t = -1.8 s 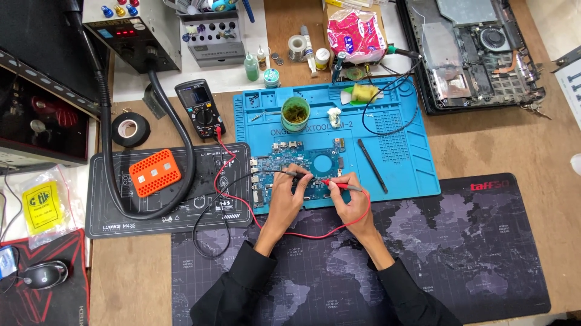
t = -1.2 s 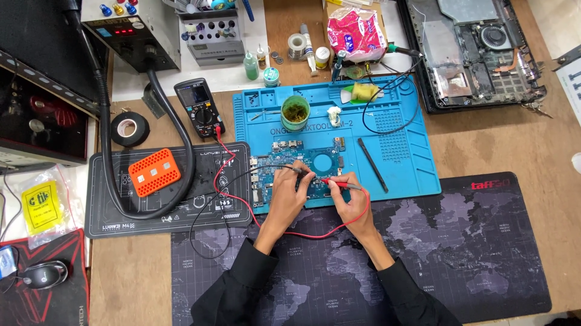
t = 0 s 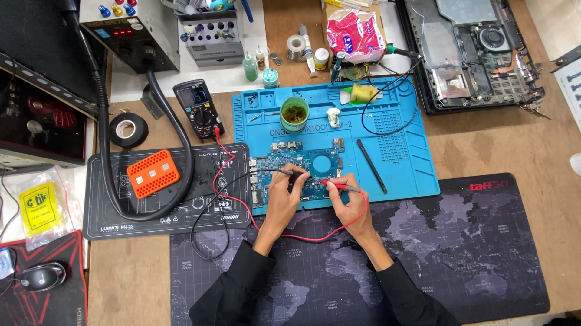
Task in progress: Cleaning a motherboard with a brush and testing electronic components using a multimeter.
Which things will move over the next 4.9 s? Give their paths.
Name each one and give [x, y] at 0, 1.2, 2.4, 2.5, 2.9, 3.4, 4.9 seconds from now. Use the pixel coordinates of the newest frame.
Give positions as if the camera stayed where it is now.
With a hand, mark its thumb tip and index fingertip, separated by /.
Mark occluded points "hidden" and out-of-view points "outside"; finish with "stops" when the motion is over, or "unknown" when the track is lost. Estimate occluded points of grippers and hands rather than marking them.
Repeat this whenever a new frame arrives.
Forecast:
red multimeter probe: [339, 186] [338, 186] [352, 183] stops
black multimeter probe: [293, 173] [295, 172] [308, 173] stops
left hand: [307, 173]/[306, 178] [310, 173]/[309, 177] [323, 174]/[321, 177] stops
right hand: [329, 184]/[330, 183] [327, 183]/[328, 183] [345, 178]/[344, 180] [344, 178]/[344, 181] [344, 178]/[343, 180] [342, 178]/[342, 181] [339, 180]/[341, 182]

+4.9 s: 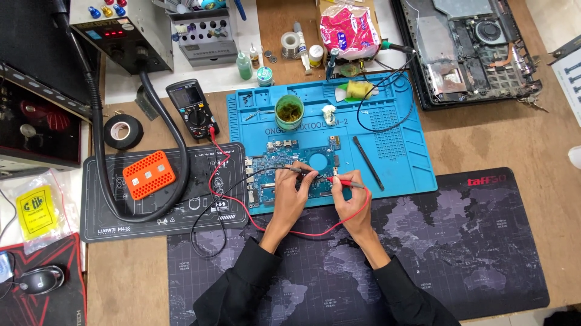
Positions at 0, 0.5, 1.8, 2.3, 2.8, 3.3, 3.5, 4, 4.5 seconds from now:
red multimeter probe: [345, 182] [345, 182] [343, 183] [357, 181] [339, 184] [337, 184] [336, 184] [336, 184] [362, 177]
black multimeter probe: [302, 171] [303, 171] [302, 172] [293, 170] [289, 169] stops
left hand: [318, 171]/[315, 175] [318, 171]/[315, 176] [319, 172]/[316, 177] [307, 169]/[310, 174] [302, 167]/[303, 171] [302, 168]/[303, 173] stops
right hand: [335, 178]/[337, 181] [336, 177]/[337, 180] [333, 178]/[334, 182] [349, 174]/[346, 178] [327, 182]/[329, 182] [325, 182]/[327, 182] [326, 182]/[327, 181] [325, 181]/[326, 181] [355, 173]/[353, 175]

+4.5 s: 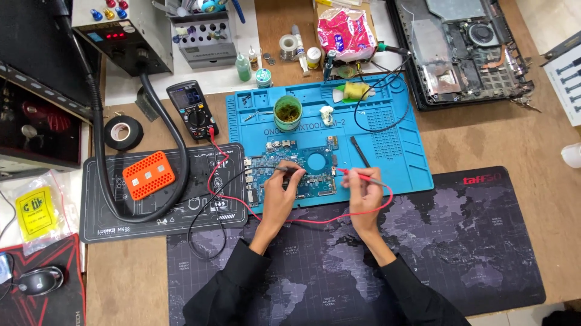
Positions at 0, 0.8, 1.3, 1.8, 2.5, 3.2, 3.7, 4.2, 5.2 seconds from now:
red multimeter probe: [360, 176] [358, 187] [356, 187] [356, 188] [356, 188] [355, 188] [356, 187] [333, 172] [319, 167]
black multimeter probe: [287, 169] [311, 184] [315, 191] [314, 192] [314, 192] [314, 192] [315, 191] [267, 166] [273, 161]
left hand: [301, 168]/[302, 174] [327, 183]/[326, 184] [328, 187]/[327, 186] [327, 187]/[327, 185] [327, 187]/[328, 185] [328, 187]/[328, 185] [327, 187]/[328, 185] [280, 162]/[281, 162] [286, 156]/[286, 160]
right hand: [353, 172]/[351, 173] [348, 184]/[348, 182] [346, 185]/[346, 185] [347, 184]/[346, 185] [346, 183]/[346, 185] [346, 184]/[345, 186] [346, 184]/[345, 185] [323, 172]/[324, 170] [310, 166]/[311, 165]

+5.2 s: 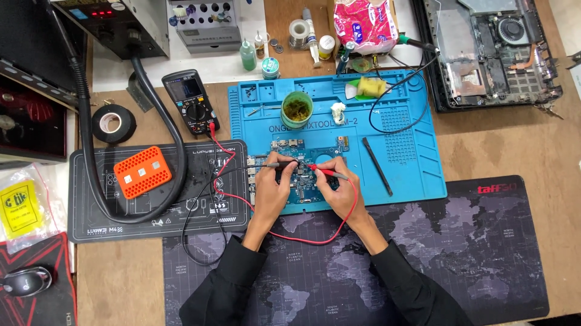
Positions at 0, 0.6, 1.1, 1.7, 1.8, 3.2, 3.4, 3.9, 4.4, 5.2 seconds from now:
blue laptop motherboard: [299, 173] [299, 173] [299, 173] [299, 173] [299, 173] [294, 203] [294, 211] [291, 216] [294, 216] [297, 216]
red multimeter probe: [328, 172] [328, 173] [328, 173] [360, 198] [364, 202] hidden hidden hidden hidden hidden
black multimeter probe: [279, 165] [279, 165] [279, 165] [204, 193] [190, 195] hidden hidden hidden hidden hidden
left hand: [293, 160]/[294, 164] [294, 161]/[295, 164] [295, 161]/[295, 165] [201, 186]/[217, 184] [190, 189]/[205, 185] [204, 218]/[188, 204] [203, 221]/[191, 210] [189, 233]/[175, 228] [194, 231]/[186, 224] [198, 239]/[188, 233]
right hand: [319, 171]/[319, 169] [318, 171]/[319, 169] [318, 171]/[319, 170] [354, 197]/[350, 182] [363, 204]/[355, 189] [369, 250]/[376, 208] [368, 265]/[373, 218] [369, 265]/[372, 220] [376, 265]/[377, 217] [378, 256]/[379, 209]

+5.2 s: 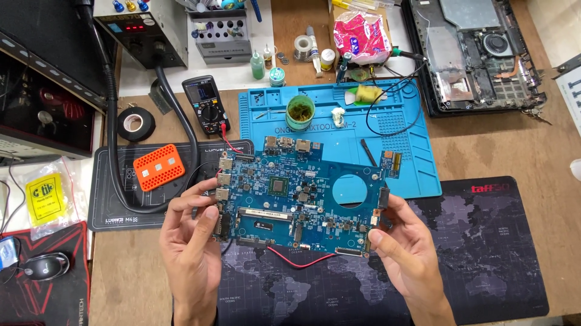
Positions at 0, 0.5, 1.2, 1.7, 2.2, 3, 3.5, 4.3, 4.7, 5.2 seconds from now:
blue laptop motherboard: [300, 197] [300, 199] [300, 197] [303, 180] stops
red multimeter probe: hidden hidden hidden hidden [372, 207] [335, 168] [338, 171] [338, 189] stops
black multimeter probe: hidden hidden hidden [222, 210] [228, 193] [270, 172] [264, 165] [294, 170] stops
left hand: [213, 210]/[205, 203] [214, 211]/[205, 203] [215, 210]/[207, 204] [267, 192]/[271, 185] [231, 197]/[226, 191] [270, 169]/[268, 168] [264, 165]/[269, 161] [304, 174]/[303, 172] stops
right hand: [374, 234]/[375, 193] [374, 236]/[374, 196] [373, 234]/[376, 195] [348, 191]/[356, 170] [378, 198]/[374, 190] [336, 189]/[330, 178] [341, 173]/[340, 170] [327, 188]/[329, 186] stops

